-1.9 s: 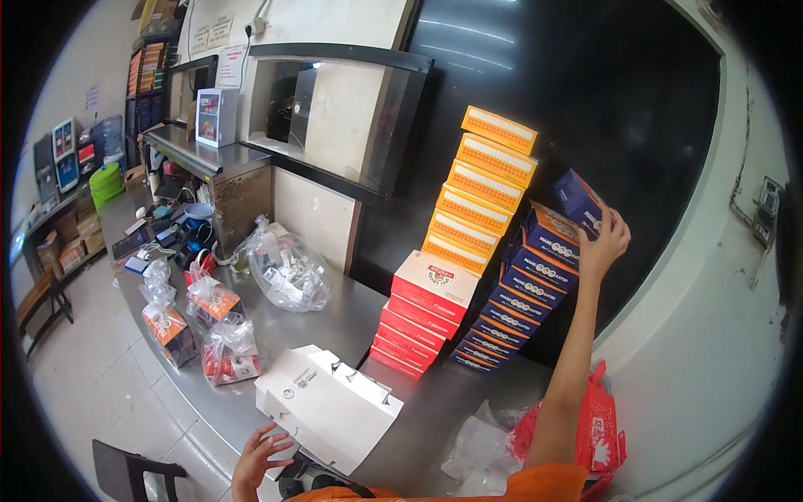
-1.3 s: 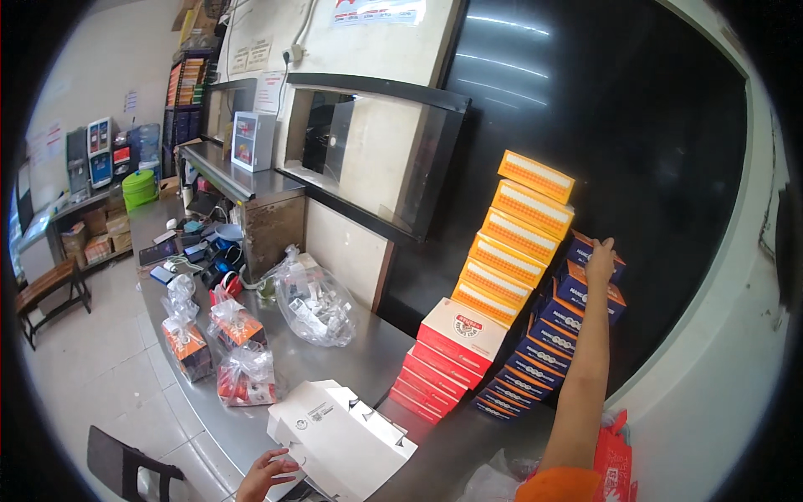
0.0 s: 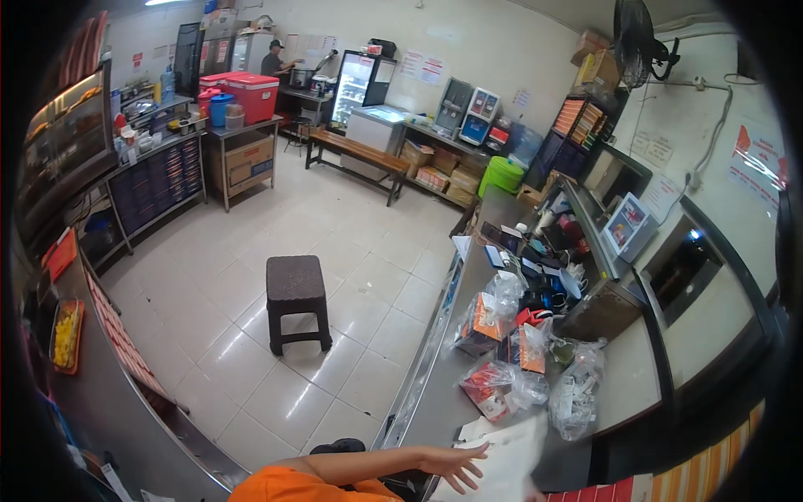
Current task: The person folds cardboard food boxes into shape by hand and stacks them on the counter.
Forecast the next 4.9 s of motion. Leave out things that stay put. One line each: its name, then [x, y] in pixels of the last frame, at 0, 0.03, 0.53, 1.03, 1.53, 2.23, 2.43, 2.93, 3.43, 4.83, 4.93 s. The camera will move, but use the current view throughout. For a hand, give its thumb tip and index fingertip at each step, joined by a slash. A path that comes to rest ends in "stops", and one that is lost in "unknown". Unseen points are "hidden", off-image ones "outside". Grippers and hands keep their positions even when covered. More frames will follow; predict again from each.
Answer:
navy and orange food box: [499, 462] [500, 468] [482, 472] [488, 463] [461, 476] [476, 455] [481, 445] [542, 472] [516, 474] [501, 461] [501, 465]
left hand: [481, 445]/[485, 463] [489, 441]/[492, 462] [499, 500]/[492, 484] outside/[514, 488] [446, 494]/[452, 489] [501, 472]/[498, 472] [509, 474]/[513, 466] [504, 468]/[518, 450] [500, 478]/[521, 463] [491, 458]/[481, 455] [491, 458]/[480, 458]
right hand: outside/[527, 501] outside/[525, 500] outside/[529, 496] outside/[530, 491] outside/[506, 501] [497, 489]/[516, 469] [506, 486]/[517, 474] [532, 470]/[569, 458] [524, 499]/[520, 487] [473, 498]/[515, 475] outside/[513, 477]

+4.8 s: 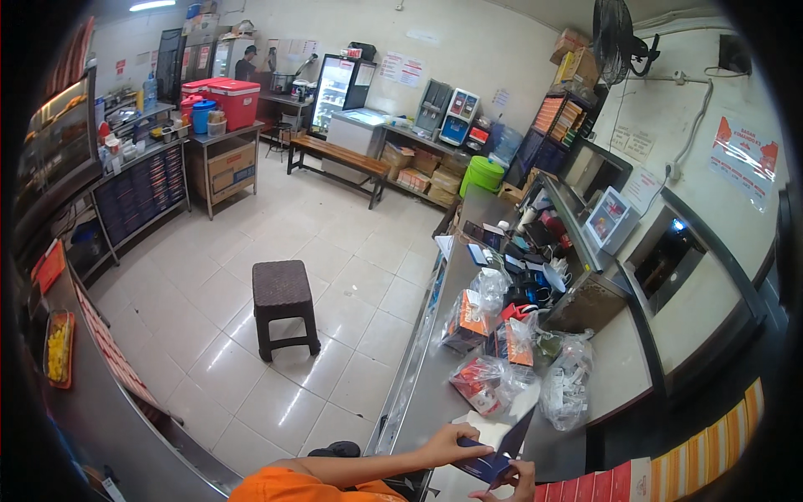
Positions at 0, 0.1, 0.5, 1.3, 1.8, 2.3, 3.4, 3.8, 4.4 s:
navy and orange food box: [496, 452] [496, 455] [509, 459] [514, 458] [486, 479] [473, 480] [476, 484] [471, 481] [470, 482]
left hand: [485, 449]/[476, 447] [486, 449]/[475, 450] [488, 464]/[472, 462] [499, 461]/[487, 456] [461, 461]/[475, 450] [458, 469]/[453, 457] [467, 464]/[468, 450] [469, 456]/[464, 443] [481, 458]/[474, 454]
right hand: [471, 489]/[511, 464] [470, 496]/[509, 466] [500, 468]/[517, 471] [529, 487]/[570, 471] outside/[524, 493] [489, 500]/[503, 499] outside [493, 495]/[503, 494] [492, 489]/[494, 491]

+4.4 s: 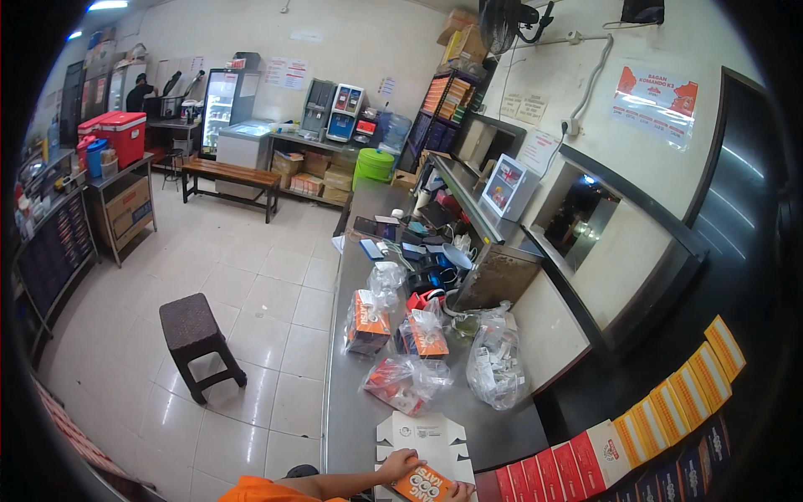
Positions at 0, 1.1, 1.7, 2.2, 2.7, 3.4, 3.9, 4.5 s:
navy and orange food box: [424, 483] [426, 495] hidden [716, 452] stops
navy and orange food box: [423, 442] [423, 442] [423, 442] [423, 442] [423, 442] [422, 463] [444, 467] [418, 466]
left hand: [424, 459]/[417, 456] [444, 479]/[449, 481] [404, 448]/[411, 452] [393, 448]/[402, 451] [393, 451]/[403, 453] [387, 457]/[395, 460] [436, 439]/[446, 450] [441, 497]/[447, 481]
right hand: [451, 484]/[455, 485] outside/[466, 478] unknown

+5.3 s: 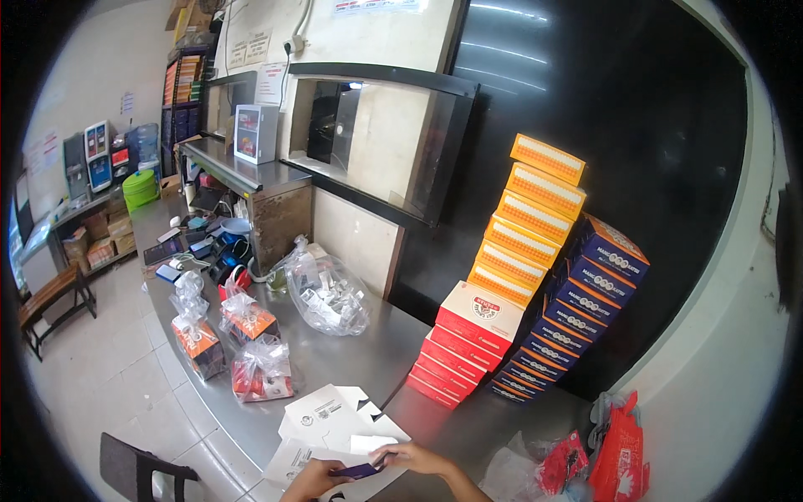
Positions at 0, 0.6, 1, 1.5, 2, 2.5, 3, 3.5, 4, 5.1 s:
navy and orange food box: [336, 467] [335, 441] [322, 419] [351, 429] [351, 442] [297, 443] [339, 442] [325, 446] [348, 446] [365, 452]
left hand: [351, 484]/[352, 469] [346, 444]/[341, 446] [355, 449]/[345, 440] [328, 450]/[314, 430] [344, 456]/[332, 440] [241, 413]/[249, 406] [327, 446]/[331, 451] [329, 446]/[313, 461] [297, 443]/[298, 447] [336, 455]/[325, 454]
right hand: [385, 457]/[378, 443] [376, 450]/[367, 433] [365, 450]/[363, 434] [368, 404]/[388, 366] [366, 439]/[355, 441] [350, 470]/[345, 444] [362, 454]/[381, 420] [342, 459]/[337, 438] [416, 421]/[414, 406] [396, 459]/[404, 432]

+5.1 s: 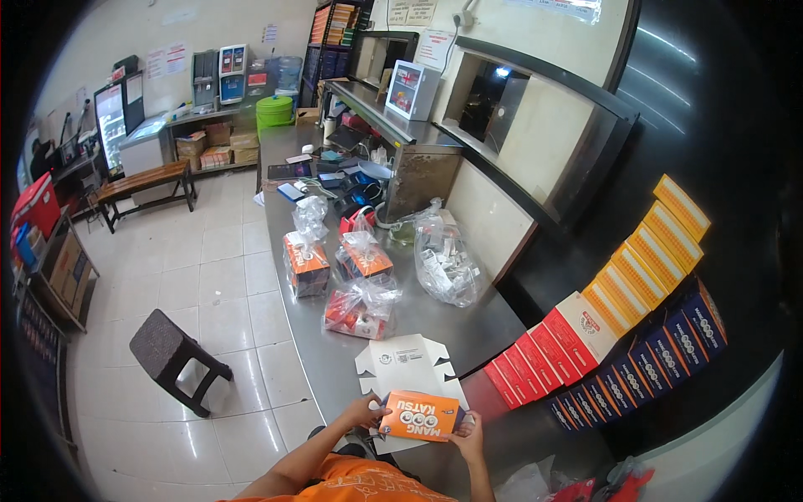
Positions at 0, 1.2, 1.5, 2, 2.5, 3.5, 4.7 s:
navy and orange food box: [420, 415] [415, 415] [411, 421] [412, 421] [404, 412] [747, 268] [711, 287]
left hand: [391, 408]/[379, 404] [393, 393]/[389, 378] [400, 392]/[393, 388] [403, 394]/[395, 390] [384, 374]/[385, 378] [399, 369]/[418, 384] [363, 371]/[367, 369]
right hand: [441, 433]/[461, 411] [443, 406]/[445, 398] [434, 404]/[441, 408] [435, 404]/[442, 410] [437, 391]/[449, 385] [735, 298]/[761, 279] [723, 268]/[733, 264]

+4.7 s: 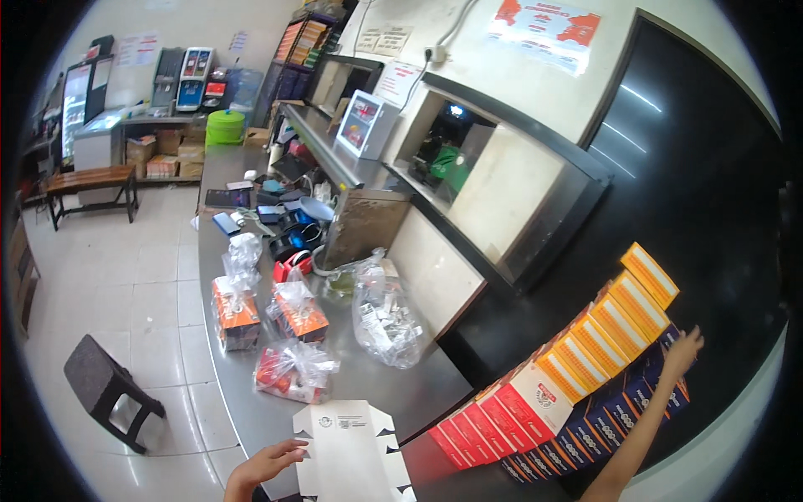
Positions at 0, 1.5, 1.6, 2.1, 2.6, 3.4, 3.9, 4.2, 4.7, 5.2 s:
navy and white food box blank: [351, 454] [345, 444] [339, 441] [343, 451] [318, 461] [305, 293] [362, 264] [374, 281] [362, 281] [364, 284]
left hand: [302, 450]/[306, 444] [408, 467]/[412, 457] [403, 463]/[412, 453] outside/[409, 460] [320, 480]/[320, 473] [298, 342]/[304, 338] [282, 288]/[285, 275] [245, 285]/[250, 270] [250, 325]/[250, 311] [264, 328]/[262, 306]
right hand: [686, 329]/[696, 323] [436, 481]/[427, 466] [438, 480]/[426, 469] [431, 453]/[432, 442] [372, 476]/[369, 469] [315, 387]/[329, 366] [357, 342]/[368, 336] [374, 350]/[387, 348] [365, 343]/[374, 343] [361, 344]/[371, 345]

